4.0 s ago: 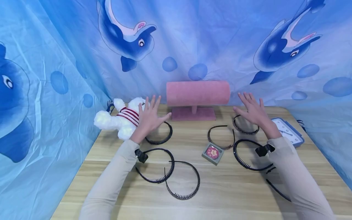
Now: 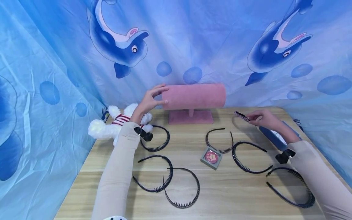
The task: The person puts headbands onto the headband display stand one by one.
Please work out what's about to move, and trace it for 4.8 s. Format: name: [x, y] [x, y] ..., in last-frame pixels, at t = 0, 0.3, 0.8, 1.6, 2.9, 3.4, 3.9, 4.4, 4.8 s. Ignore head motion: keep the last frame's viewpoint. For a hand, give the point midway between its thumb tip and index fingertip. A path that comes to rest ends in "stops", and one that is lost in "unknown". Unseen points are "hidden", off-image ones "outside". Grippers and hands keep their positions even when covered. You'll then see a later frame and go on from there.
pink beaded headband: [243, 117] [246, 109] [245, 100] [241, 88] [229, 89] [225, 92] [223, 93] stops
right hand: [246, 120] [248, 111] [249, 102] [243, 89] [227, 85] [223, 86] [221, 87] [221, 90] [218, 91]

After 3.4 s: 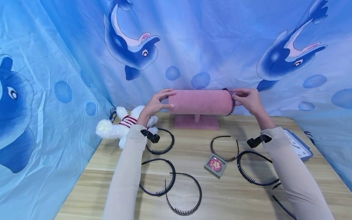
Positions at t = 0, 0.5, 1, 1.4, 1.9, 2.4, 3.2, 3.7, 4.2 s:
pink beaded headband: [233, 98] [231, 100] [231, 100] [230, 100] [226, 100] [219, 100] [214, 100] [209, 100] [202, 100]
right hand: [231, 93] [228, 93] [229, 96] [226, 98] [224, 97] [217, 97] [212, 98] [207, 97] [200, 96]

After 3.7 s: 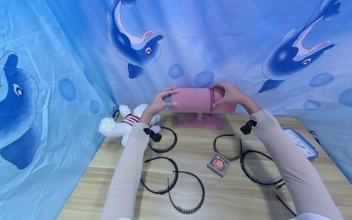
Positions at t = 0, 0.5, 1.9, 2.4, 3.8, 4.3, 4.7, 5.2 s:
pink beaded headband: [212, 100] [206, 99] [204, 100] [203, 99] [185, 99] stops
right hand: [210, 96] [203, 96] [199, 98] [197, 98] [179, 96] [181, 93] [198, 103] [219, 130]

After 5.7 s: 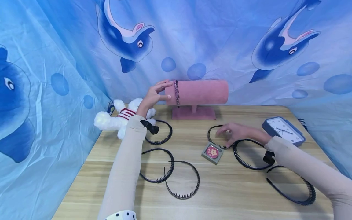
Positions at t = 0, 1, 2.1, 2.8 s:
pink beaded headband: [220, 146] [219, 142] [232, 109] [246, 94]
right hand: [219, 142] [222, 144] [236, 111] [248, 95]

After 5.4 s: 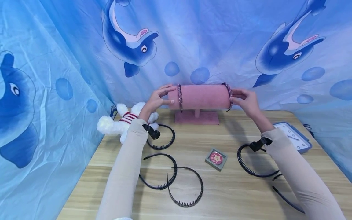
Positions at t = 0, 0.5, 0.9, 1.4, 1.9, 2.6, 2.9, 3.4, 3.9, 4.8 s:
pink beaded headband: [230, 94] [230, 94] [230, 95] [229, 95] [227, 95] [223, 95] [220, 95] [216, 95] [209, 96] [201, 96]
right hand: [229, 94] [228, 90] [227, 93] [226, 92] [225, 93] [220, 91] [217, 90] [212, 89] [205, 88] [197, 93]

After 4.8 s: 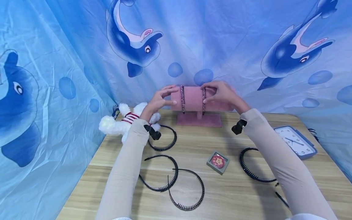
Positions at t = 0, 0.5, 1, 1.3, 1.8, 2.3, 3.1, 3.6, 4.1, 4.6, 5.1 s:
pink beaded headband: [204, 98] [198, 98] [192, 99] [191, 99] [189, 99] stops
thin dark toothed headband: [191, 207] [191, 207] [191, 207] [191, 207] [191, 207] [191, 207] [191, 207] [191, 207] [191, 207] [194, 201] [195, 193]
right hand: [200, 95] [194, 96] [188, 95] [186, 94] [184, 94] [182, 94] [187, 106] [191, 152] [199, 191] [202, 186] [204, 180]

